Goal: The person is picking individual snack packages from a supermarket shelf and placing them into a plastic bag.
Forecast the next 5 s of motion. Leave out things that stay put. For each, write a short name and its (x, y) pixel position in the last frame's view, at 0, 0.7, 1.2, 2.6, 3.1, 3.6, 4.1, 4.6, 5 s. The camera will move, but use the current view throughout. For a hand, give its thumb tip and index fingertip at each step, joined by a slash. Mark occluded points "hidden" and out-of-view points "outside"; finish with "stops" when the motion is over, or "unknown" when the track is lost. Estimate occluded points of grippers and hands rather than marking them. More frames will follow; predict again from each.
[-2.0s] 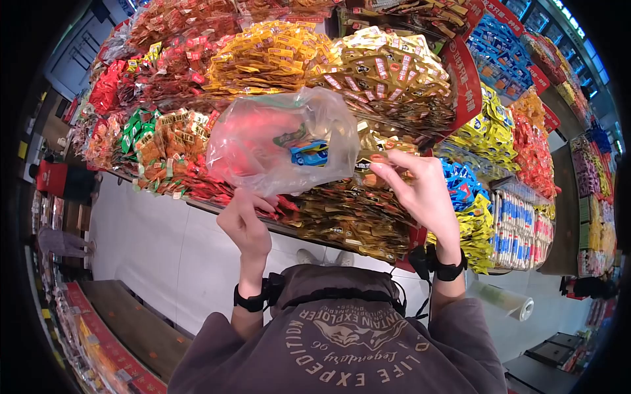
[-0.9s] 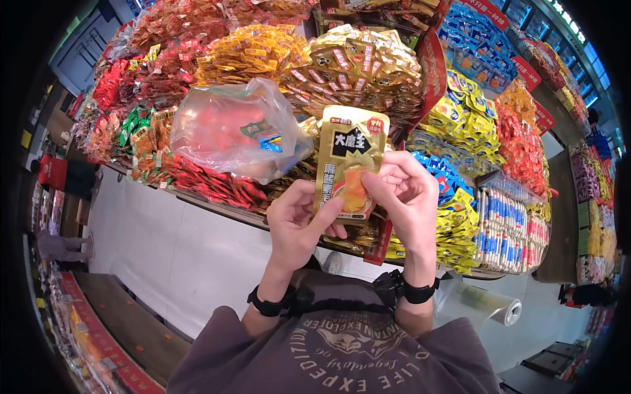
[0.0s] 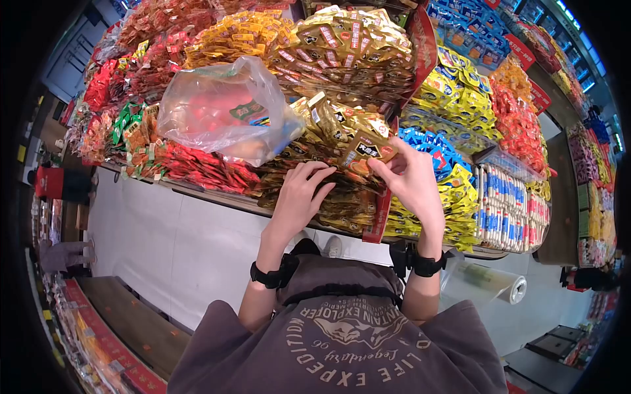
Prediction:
gold snack packet with black logo: hidden hidden hidden hidden hidden (345, 104) (327, 158) (307, 132) (329, 126)
right hand: (375, 158)/(385, 151) (361, 178)/(364, 172) (369, 156)/(375, 145) (347, 110)/(349, 101) (345, 104)/(347, 97) (357, 76)/(356, 70) (335, 115)/(335, 116) (311, 128)/(318, 133) (333, 117)/(343, 123)

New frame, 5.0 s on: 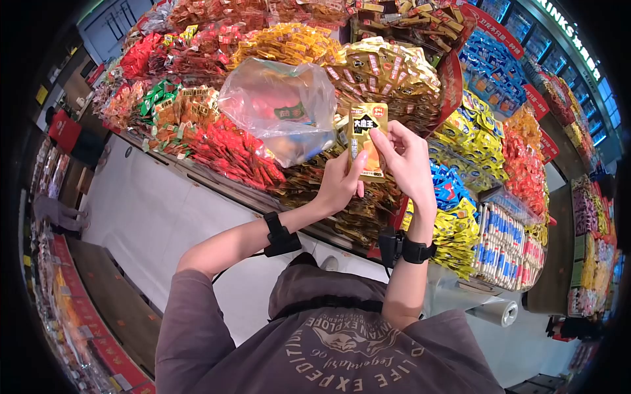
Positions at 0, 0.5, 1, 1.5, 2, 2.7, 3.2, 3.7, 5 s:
gold snack packet with black logo: (368, 139) (368, 129) (283, 127) (259, 129) (262, 139) (363, 126) (354, 109) (322, 96) (327, 105)
left hand: (362, 151)/(367, 159) (357, 140)/(362, 135) (263, 143)/(274, 132) (232, 144)/(243, 127) (233, 148)/(246, 131) (328, 126)/(339, 116) (341, 132)/(334, 104) (318, 148)/(313, 111) (288, 117)/(293, 100)
right hand: (375, 131)/(381, 139) (393, 115)/(378, 112) (302, 110)/(291, 100) (277, 118)/(270, 107) (285, 127)/(280, 112) (394, 115)/(381, 98) (384, 107)/(375, 90) (308, 137)/(318, 100) (356, 96)/(343, 82)

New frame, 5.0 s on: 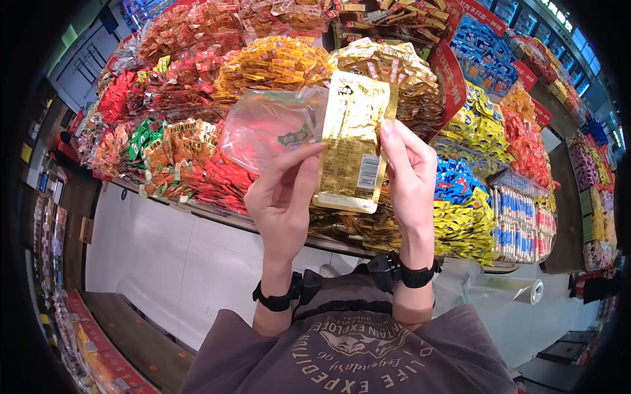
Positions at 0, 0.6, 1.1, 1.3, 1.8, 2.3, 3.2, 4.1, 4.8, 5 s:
clear plastic bag: (271, 128) (271, 128) (271, 128) (271, 128) (271, 128) (271, 128) (287, 141) (284, 142) (279, 149) (280, 150)
gold snack packet with black logo: (354, 142) (364, 140) (361, 142) (362, 141) (346, 129) (330, 142) (318, 106) (299, 148) stops
left hand: (312, 161)/(314, 141) (317, 161)/(320, 143) (317, 159)/(321, 140) (351, 173)/(332, 135) (336, 180)/(337, 136) (291, 160)/(333, 151) (228, 144)/(218, 137) (230, 164)/(242, 162) (265, 207)/(250, 192) (281, 210)/(273, 199)
right hand: (385, 129)/(364, 111) (391, 133)/(368, 123) (390, 126)/(371, 112) (388, 124)/(376, 101) (358, 140)/(362, 99) (347, 147)/(366, 105) (366, 93)/(372, 88) (349, 75)/(350, 72) (388, 85)/(391, 84) (391, 89)/(394, 86)

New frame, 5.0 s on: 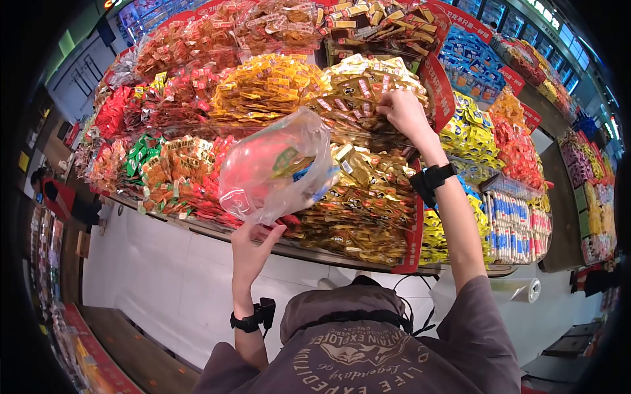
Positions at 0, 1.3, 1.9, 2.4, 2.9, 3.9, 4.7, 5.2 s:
gold snack packet with red and white label: (380, 101) (343, 170) (341, 176) (334, 181) (328, 169) (338, 174) stops
left hand: (281, 226)/(272, 215) (330, 200)/(335, 200) (311, 204)/(328, 201) (339, 210)/(328, 191) (329, 200)/(314, 178) (315, 198)/(321, 180) stops
right hand: (382, 105)/(385, 101) (370, 154)/(361, 146) (367, 159)/(366, 134) (361, 165)/(360, 137) (336, 189)/(338, 158) (359, 171)/(348, 159) stops

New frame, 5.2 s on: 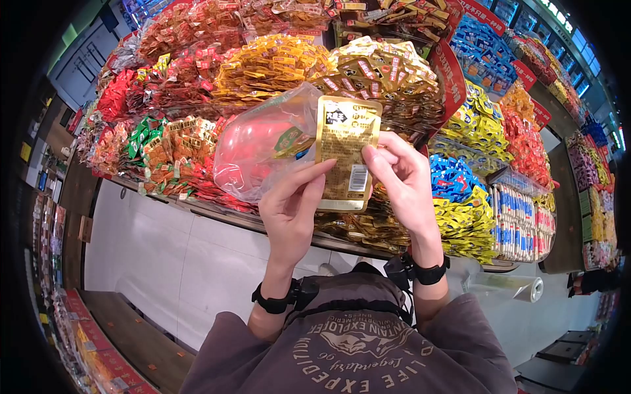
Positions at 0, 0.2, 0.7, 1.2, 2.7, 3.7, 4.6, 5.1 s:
clear plastic bag: (266, 143) (266, 143) (266, 143) (266, 143) (266, 143) (247, 160) (258, 150) (259, 139)
gold snack packet with red and white label: (346, 154) (346, 156) (344, 155) (332, 159) (343, 170) (261, 138) (281, 158) hidden
left hand: (319, 176)/(326, 159) (319, 176)/(327, 158) (301, 172)/(303, 140) (322, 176)/(314, 151) (331, 186)/(313, 157) (270, 193)/(267, 187) (295, 190)/(293, 185) (280, 198)/(274, 186)
right hand: (368, 149)/(356, 140) (368, 150)/(358, 134) (365, 148)/(362, 126) (358, 150)/(370, 122) (368, 142)/(358, 126) (282, 121)/(282, 106) (299, 151)/(290, 142) (334, 40)/(343, 33)

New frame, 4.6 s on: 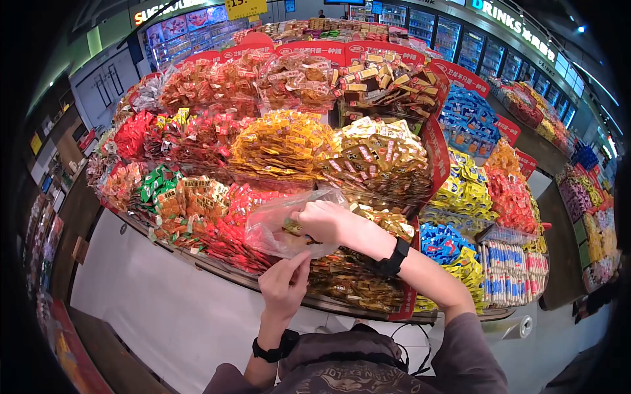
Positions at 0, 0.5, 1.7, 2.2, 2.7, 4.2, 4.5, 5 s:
clear plastic bag: (286, 227) (283, 217) (281, 200) (269, 217) stops
clear packet of brown dried tofu: hidden hidden (406, 61) (373, 79) (320, 229) (320, 221) (327, 208) (305, 221)
left hand: (307, 257)/(305, 253) (292, 263)/(288, 252) (277, 245)/(275, 232) (295, 269)/(293, 256) (316, 268)/(315, 249) (296, 237)/(305, 229) (302, 226)/(312, 218) (281, 238)/(291, 229)
right hand: (309, 224)/(302, 216) (342, 131)/(350, 124) (410, 55)/(414, 53) (390, 57)/(397, 53) (315, 201)/(318, 197) (341, 211)/(344, 214) (348, 198)/(351, 199) (326, 210)/(330, 216)

